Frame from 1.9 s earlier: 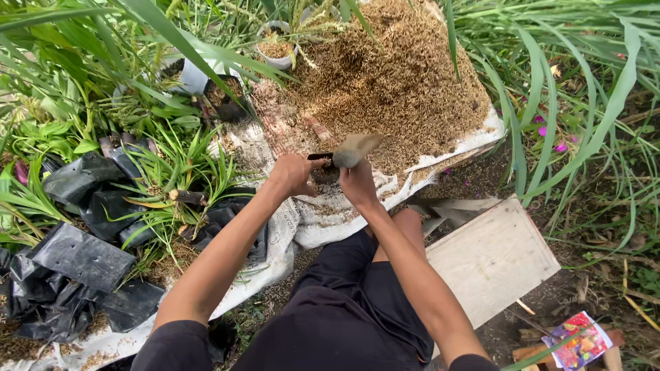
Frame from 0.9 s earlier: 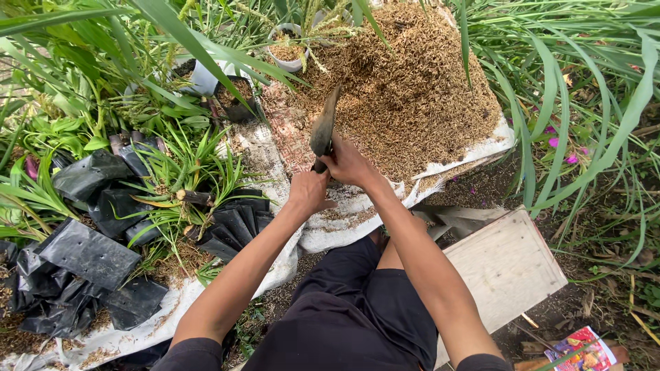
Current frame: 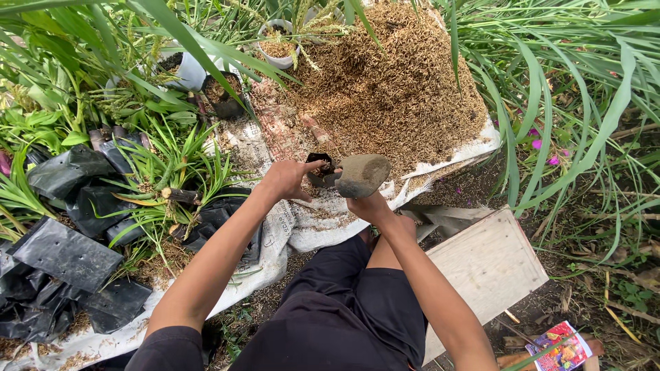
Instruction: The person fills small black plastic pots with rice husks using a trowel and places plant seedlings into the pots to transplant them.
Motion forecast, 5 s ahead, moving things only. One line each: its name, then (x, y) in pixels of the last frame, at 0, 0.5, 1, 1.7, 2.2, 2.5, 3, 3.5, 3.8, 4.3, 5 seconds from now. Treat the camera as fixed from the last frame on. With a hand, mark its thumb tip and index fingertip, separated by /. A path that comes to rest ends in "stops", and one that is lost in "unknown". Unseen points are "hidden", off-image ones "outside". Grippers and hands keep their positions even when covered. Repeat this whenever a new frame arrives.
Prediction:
garden trowel with black and green handle: (358, 175) (352, 171) (358, 177) (354, 160) (346, 144) (337, 131) (315, 121) (363, 113) (386, 179) (332, 188) (357, 158)
left hand: (310, 203)/(321, 164) (308, 202)/(320, 164) (309, 200)/(324, 164) (312, 199)/(319, 165) (318, 203)/(319, 167) (320, 206)/(316, 166) (322, 213)/(319, 171) (321, 209)/(321, 167) (304, 202)/(320, 164) (300, 195)/(320, 163) (310, 193)/(319, 164)
right hand: (346, 184)/(343, 179) (335, 182)/(332, 174) (334, 185)/(334, 177) (340, 169)/(337, 167) (335, 156)/(332, 161) (319, 152)/(320, 151) (308, 151)/(311, 142) (332, 139)/(338, 144) (364, 186)/(368, 181) (350, 188)/(356, 183) (335, 175)/(341, 174)

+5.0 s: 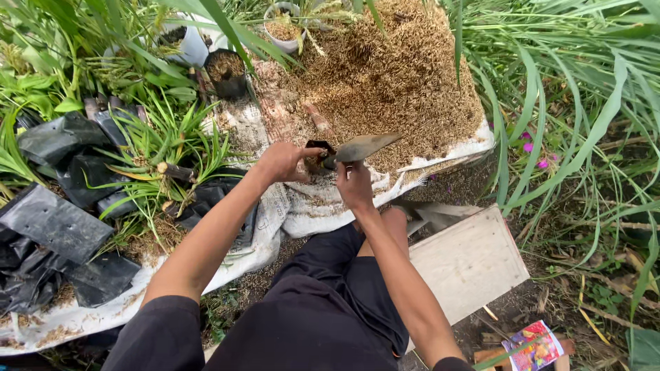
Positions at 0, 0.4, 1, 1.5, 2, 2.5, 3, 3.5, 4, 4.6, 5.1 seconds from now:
garden trowel with black and green handle: (358, 149) (351, 143) (341, 119) (327, 127) (332, 166) (358, 171) (357, 152) (343, 134) (321, 144) (344, 153) (348, 149)
left hand: (308, 181)/(319, 153) (315, 185)/(320, 155) (327, 187)/(323, 156) (327, 190)/(290, 158) (323, 175)/(297, 141) (330, 175)/(298, 141) (330, 179)/(307, 150) (327, 177)/(306, 150) (319, 172)/(304, 148) (322, 177)/(303, 146) (326, 176)/(302, 144)
right hand: (335, 164)/(340, 164) (336, 153)/(335, 148) (325, 142)/(323, 135) (317, 150)/(319, 145) (321, 171)/(320, 162) (339, 177)/(343, 160) (340, 161)/(341, 148) (328, 145)/(324, 135) (316, 156)/(312, 155) (332, 166)/(334, 162) (335, 159)/(333, 150)

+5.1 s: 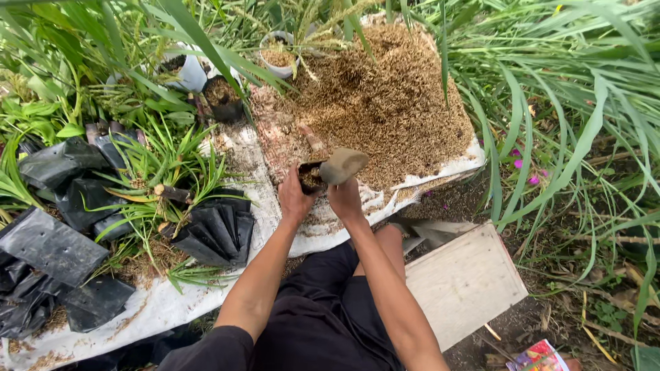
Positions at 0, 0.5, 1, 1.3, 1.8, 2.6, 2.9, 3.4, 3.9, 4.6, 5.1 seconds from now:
garden trowel with black and green handle: (341, 166) (390, 150) (365, 176) (338, 154) (341, 138) (379, 181) (374, 189) (369, 183) (366, 183) (363, 184) (350, 176)
left hand: (322, 192)/(297, 161) (332, 194)/(316, 171) (329, 200)/(315, 174) (329, 202)/(316, 172) (330, 204)/(316, 171) (324, 207)/(317, 175) stops
right hand: (329, 176)/(327, 167) (372, 170)/(376, 157) (380, 190)/(384, 195) (351, 166)/(358, 178) (345, 153)/(353, 155) (392, 195)/(394, 185) (388, 201)/(390, 190) (384, 197)/(389, 191) (384, 194)/(392, 193) (375, 192)/(390, 194) (355, 166)/(360, 162)

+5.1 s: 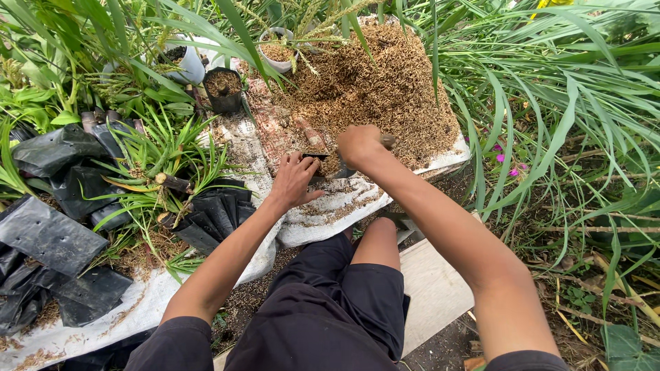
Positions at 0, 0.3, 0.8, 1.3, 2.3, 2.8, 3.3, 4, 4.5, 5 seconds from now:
garden trowel with black and green handle: (345, 168) (343, 128) (389, 132) (363, 111) (357, 148) (345, 136) (332, 124) (321, 134) (377, 148) (353, 159)
small black plastic pot: (319, 166) (318, 166) (317, 166) (314, 164) (316, 166) (316, 165) (312, 162) (306, 171) (315, 165) (315, 166)
right hand: (351, 158)/(355, 154) (322, 145)/(328, 143) (406, 146)/(403, 162) (335, 140)/(342, 137) (330, 161)/(337, 156) (324, 147)/(331, 138) (310, 140)/(315, 138) (307, 155)/(307, 149) (339, 160)/(346, 155) (322, 172)/(330, 165)

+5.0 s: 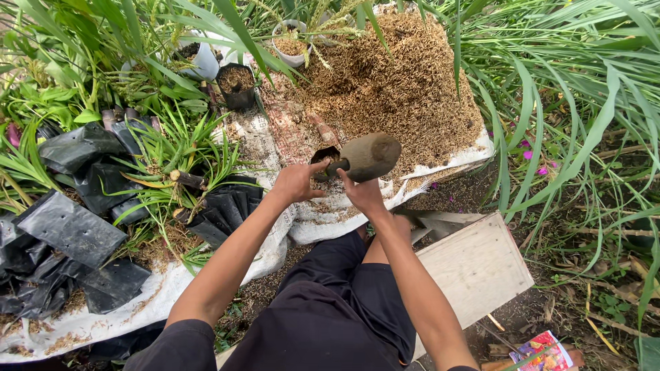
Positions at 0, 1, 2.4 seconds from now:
garden trowel with black and green handle: (365, 158) (355, 138) (384, 162)
right hand: (332, 171)/(341, 163) (330, 150)/(336, 144) (345, 166)/(354, 163)

